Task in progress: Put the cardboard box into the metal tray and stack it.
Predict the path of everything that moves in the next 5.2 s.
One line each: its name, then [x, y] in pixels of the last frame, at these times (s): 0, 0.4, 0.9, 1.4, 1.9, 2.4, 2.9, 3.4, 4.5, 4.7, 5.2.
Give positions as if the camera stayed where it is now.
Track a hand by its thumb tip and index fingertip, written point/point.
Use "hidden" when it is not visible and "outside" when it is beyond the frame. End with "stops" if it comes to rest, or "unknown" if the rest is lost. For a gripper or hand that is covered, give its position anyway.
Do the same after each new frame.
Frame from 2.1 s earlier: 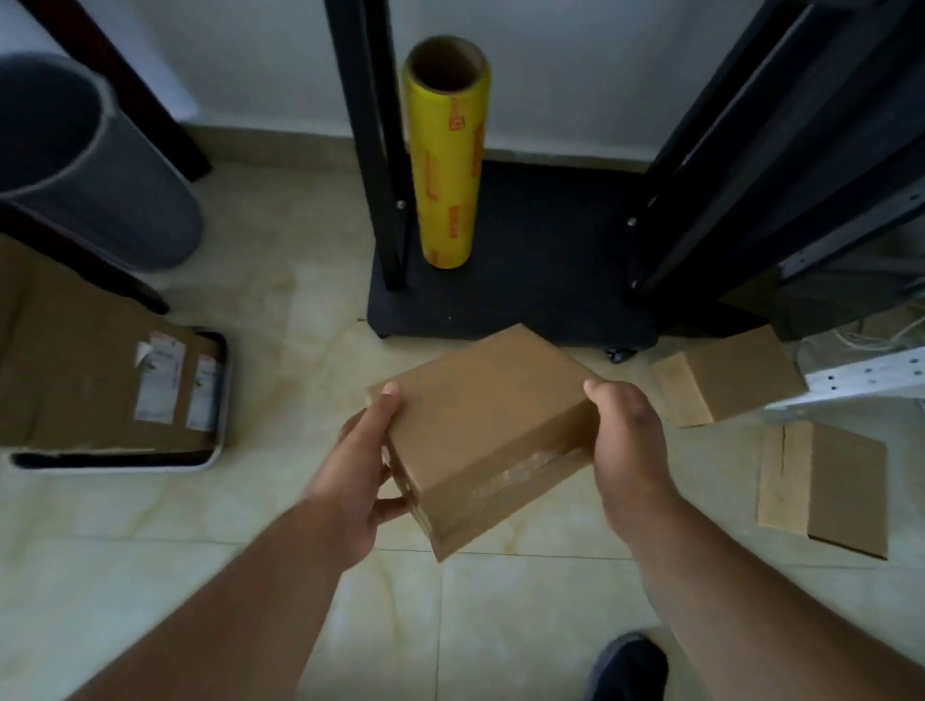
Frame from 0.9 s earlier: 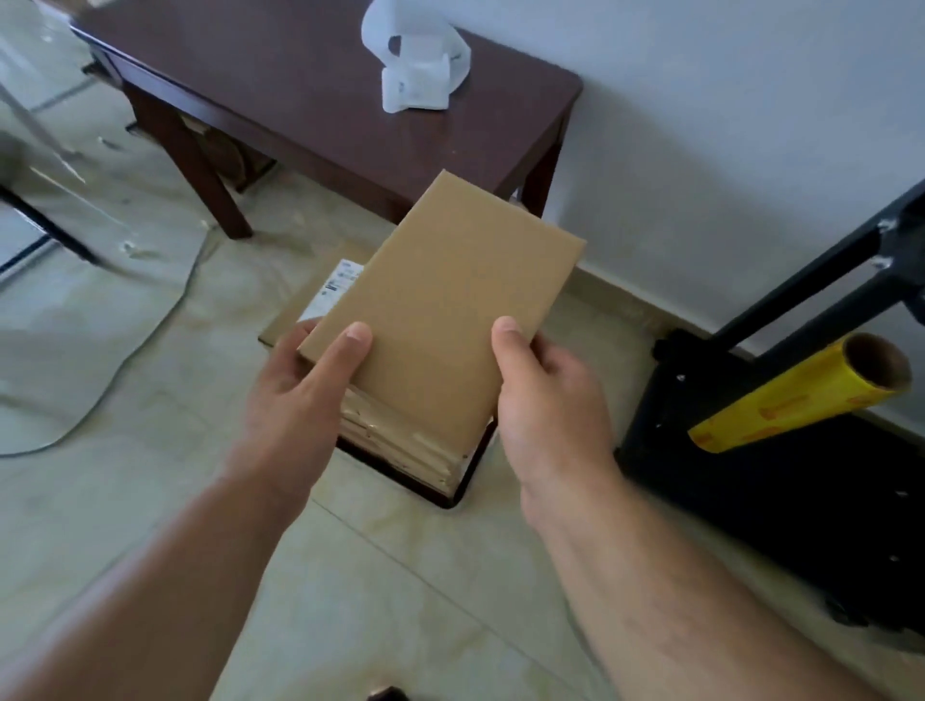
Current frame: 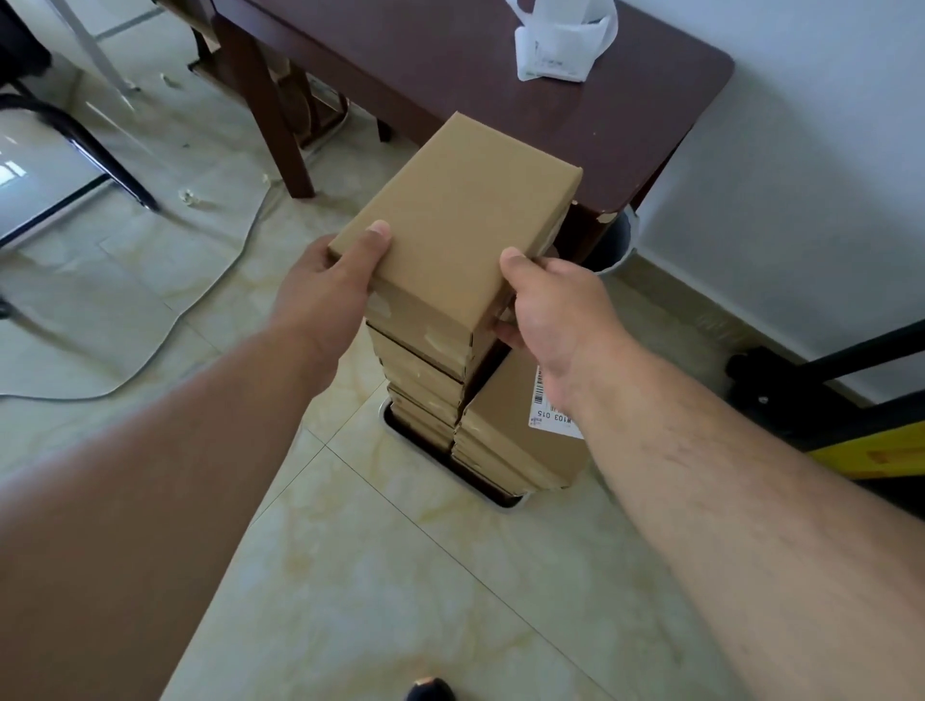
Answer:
brown cardboard box: [454, 238] [448, 250] [455, 258] [458, 254] [433, 246] stops
left hand: [383, 220]/[378, 238] [373, 237]/[370, 258] [385, 245]/[379, 261] [378, 245]/[374, 263] [428, 406]/[419, 424] [889, 595]/[814, 549] outside outside outside outside outside
right hand: [500, 249]/[486, 266] [483, 262]/[476, 271] [492, 272]/[482, 287] [513, 287]/[498, 307] [630, 375]/[602, 393] outside outside outside outside outside outside

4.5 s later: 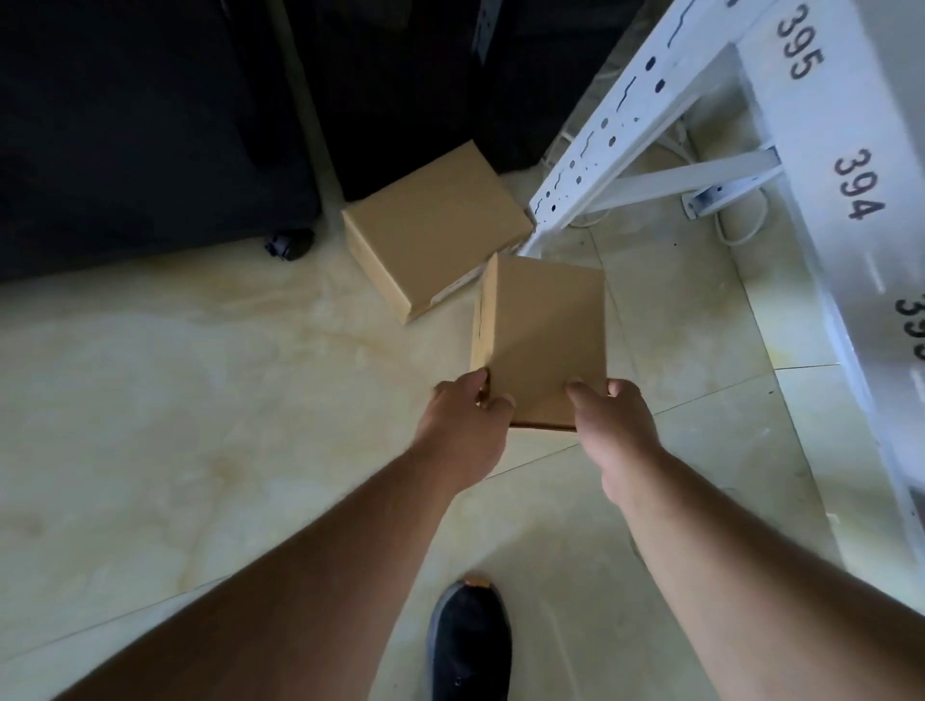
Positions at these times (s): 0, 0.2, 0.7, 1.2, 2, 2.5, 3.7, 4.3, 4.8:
brown cardboard box: [541, 341] [512, 333] [405, 341] outside hidden hidden hidden hidden hidden
left hand: [507, 387]/[494, 373] [460, 364]/[462, 355] [239, 400]/[274, 381] unknown
right hand: [581, 376]/[593, 376] [547, 369]/[562, 380] [456, 422]/[479, 469] unknown

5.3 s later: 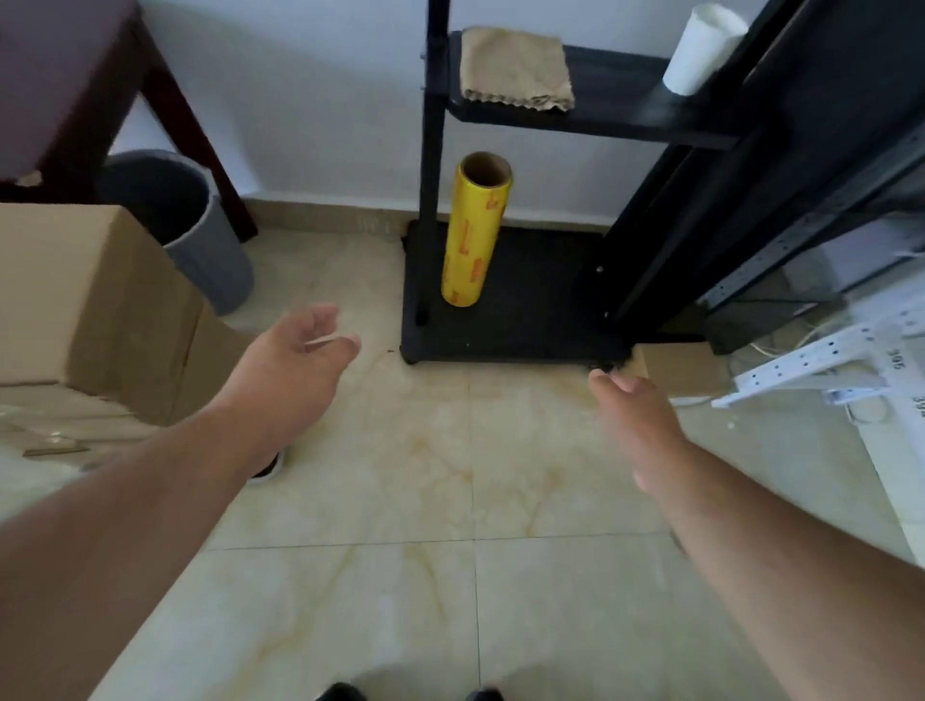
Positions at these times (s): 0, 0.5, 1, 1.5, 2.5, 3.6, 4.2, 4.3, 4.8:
brown cardboard box with white side label: [679, 371] [679, 371] [679, 371] [679, 371] [666, 373] [673, 375] [544, 381] [500, 391] [53, 514]
left hand: [353, 328]/[337, 304] [543, 314]/[517, 291] [588, 327]/[581, 317] [614, 340]/[596, 317] [653, 379]/[644, 368] [657, 379]/[661, 364] [489, 452]/[470, 399] [415, 487]/[409, 422] outside
right hand: [597, 367]/[586, 390] [738, 360]/[733, 367] [731, 354]/[725, 373] [730, 369]/[728, 379] [709, 364]/[712, 367] [759, 352]/[749, 343] [663, 319]/[647, 312] [623, 325]/[606, 314] [114, 417]/[131, 331]

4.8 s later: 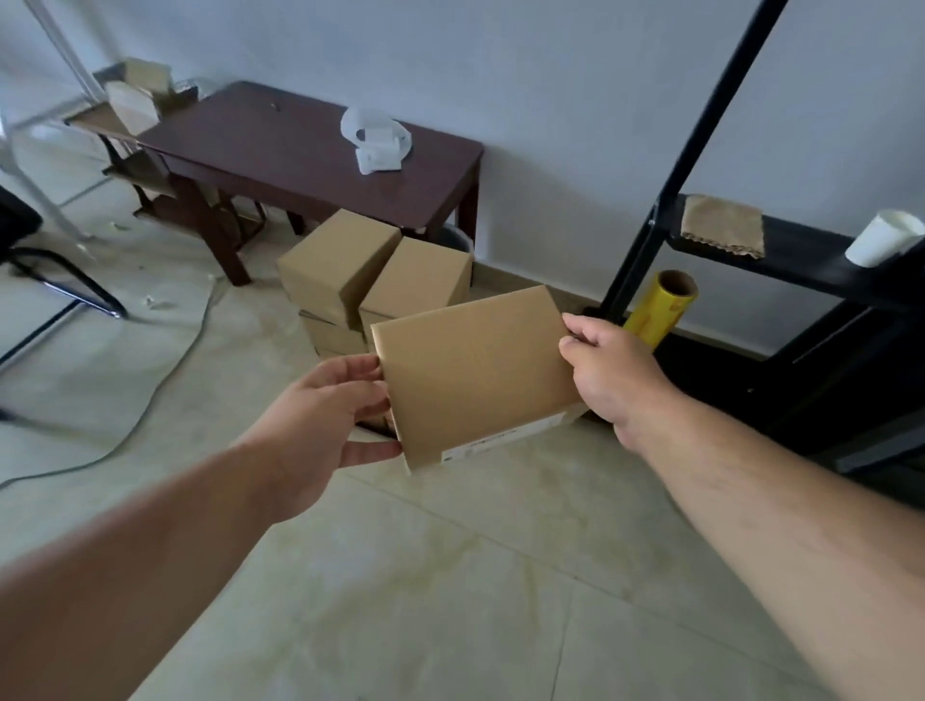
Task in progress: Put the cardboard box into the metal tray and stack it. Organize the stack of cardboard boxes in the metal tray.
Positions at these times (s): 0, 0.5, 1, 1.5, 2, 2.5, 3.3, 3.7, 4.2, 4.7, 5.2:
brown cardboard box: [335, 264] [335, 264] [335, 264] [335, 264] [335, 264] [335, 264] [335, 264] [335, 264] [319, 288] stops
brown cardboard box: [419, 285] [419, 285] [419, 285] [419, 285] [419, 285] [419, 285] [419, 285] [419, 285] [407, 324] stops
brown cardboard box with white side label: [478, 376] [389, 290] [366, 209] [350, 197] [361, 214] [363, 227] [381, 246] stops
left hand: [377, 393]/[388, 365] [301, 300]/[307, 271] [293, 219]/[271, 179] [277, 215]/[289, 197] [291, 229]/[301, 213] [293, 240]/[306, 229] [235, 230]/[240, 237] [280, 233]/[285, 247] [300, 252]/[330, 263] [299, 260]/[331, 273] [299, 265]/[333, 280]
right hand: [566, 334]/[563, 309] [478, 251]/[465, 247] [443, 169]/[435, 152] [406, 165]/[403, 146] [403, 181]/[403, 169] [403, 190]/[404, 178] [464, 245]/[485, 255] [463, 282]/[473, 301] [450, 298]/[424, 299] [448, 290]/[426, 294] [462, 315]/[448, 319]

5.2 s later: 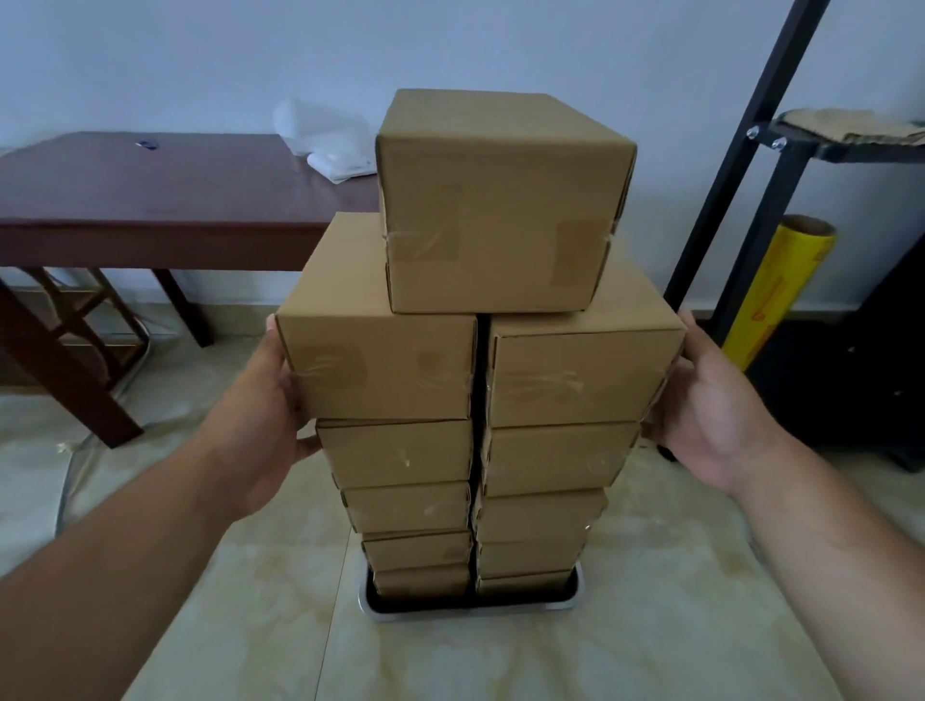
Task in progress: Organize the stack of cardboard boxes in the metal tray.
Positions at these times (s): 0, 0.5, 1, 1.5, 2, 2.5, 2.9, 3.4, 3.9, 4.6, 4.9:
left hand: [291, 314]/[368, 332] [306, 341]/[378, 356] [305, 371]/[381, 379] [318, 396]/[381, 415] [319, 402]/[381, 420] [379, 551]/[381, 562] [488, 508]/[469, 502] [488, 496]/[475, 509] [483, 496]/[474, 515] [293, 390]/[327, 390] [326, 383]/[381, 384]
right hand: [680, 308]/[608, 340] [646, 343]/[598, 346] [666, 351]/[599, 380] [617, 396]/[584, 392] [658, 422]/[602, 431] [581, 516]/[597, 440] [568, 514]/[588, 453] [573, 502]/[577, 456] [576, 497]/[583, 459] [670, 398]/[625, 399] [655, 377]/[588, 376]

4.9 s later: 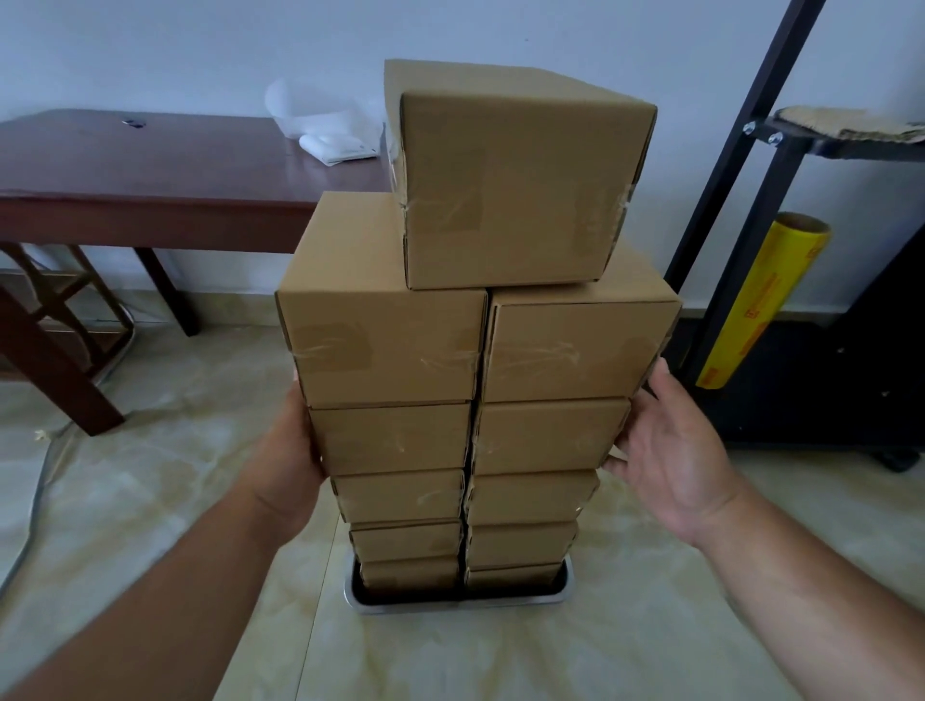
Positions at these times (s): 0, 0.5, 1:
left hand: [314, 362]/[371, 366] [277, 339]/[339, 334] [267, 306]/[359, 289]
right hand: [651, 361]/[583, 361] [673, 343]/[601, 347] [683, 304]/[607, 296]

